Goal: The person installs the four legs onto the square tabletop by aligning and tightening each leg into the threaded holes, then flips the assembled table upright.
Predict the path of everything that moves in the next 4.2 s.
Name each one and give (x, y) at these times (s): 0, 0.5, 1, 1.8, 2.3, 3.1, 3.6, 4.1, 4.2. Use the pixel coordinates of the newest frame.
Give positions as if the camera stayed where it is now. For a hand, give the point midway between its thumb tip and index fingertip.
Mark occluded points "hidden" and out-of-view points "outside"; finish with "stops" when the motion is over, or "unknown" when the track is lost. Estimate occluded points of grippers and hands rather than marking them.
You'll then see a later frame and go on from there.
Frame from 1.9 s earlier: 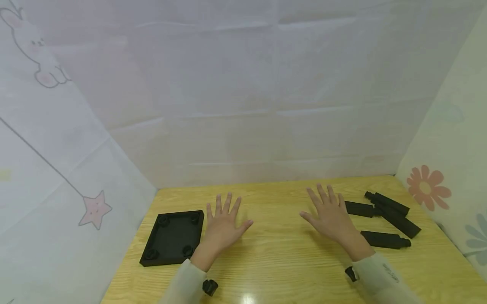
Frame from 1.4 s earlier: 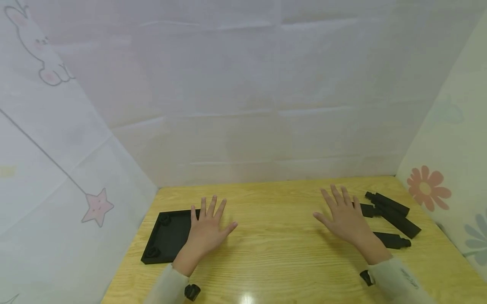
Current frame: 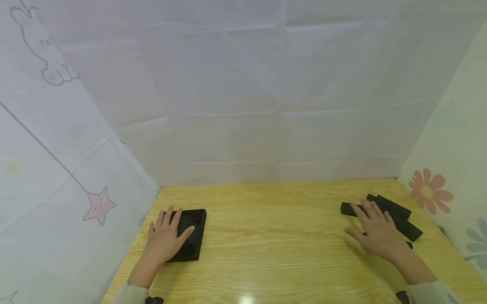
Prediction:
black square tabletop: (177, 235) (177, 235) (177, 235) (177, 235) (175, 236) (179, 235) (191, 237) (209, 240) (212, 240)
left hand: (181, 217) (169, 218) (159, 222) (152, 227) (152, 227) (152, 230) (165, 230) (181, 232) (185, 232)
right hand: (342, 214) (346, 219) (350, 226) (355, 238) stops

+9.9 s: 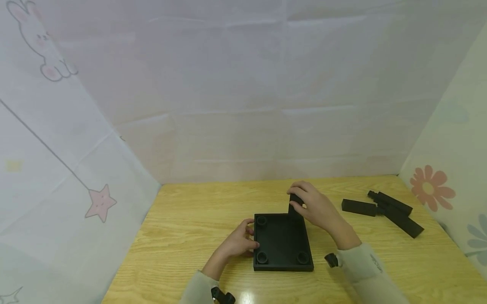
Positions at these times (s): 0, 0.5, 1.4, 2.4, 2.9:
black table leg: (294, 209) (283, 207) (267, 212) stops
right hand: (282, 199) (270, 197) (255, 202) (250, 208) (250, 205)

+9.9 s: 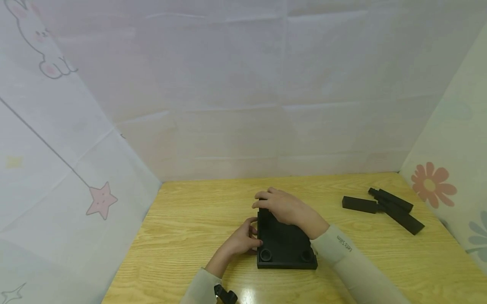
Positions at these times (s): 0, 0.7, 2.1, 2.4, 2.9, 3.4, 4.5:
right hand: (255, 208) (254, 207) (276, 201) (288, 200) (310, 201) (332, 201) (340, 203)

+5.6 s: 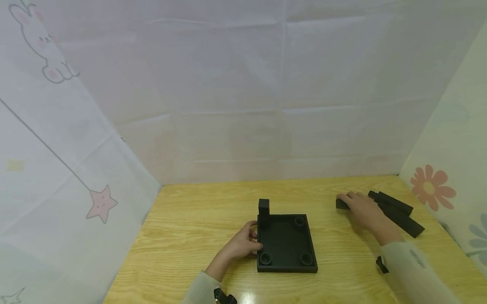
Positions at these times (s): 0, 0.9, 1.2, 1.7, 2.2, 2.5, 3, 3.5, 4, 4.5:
black table leg: (350, 203) (335, 202) (332, 202) (325, 204) (314, 206) (309, 207) (302, 209) stops
right hand: (337, 203) (323, 191) (322, 192) (315, 195) (304, 198) (299, 198) (292, 201) (291, 202) stops

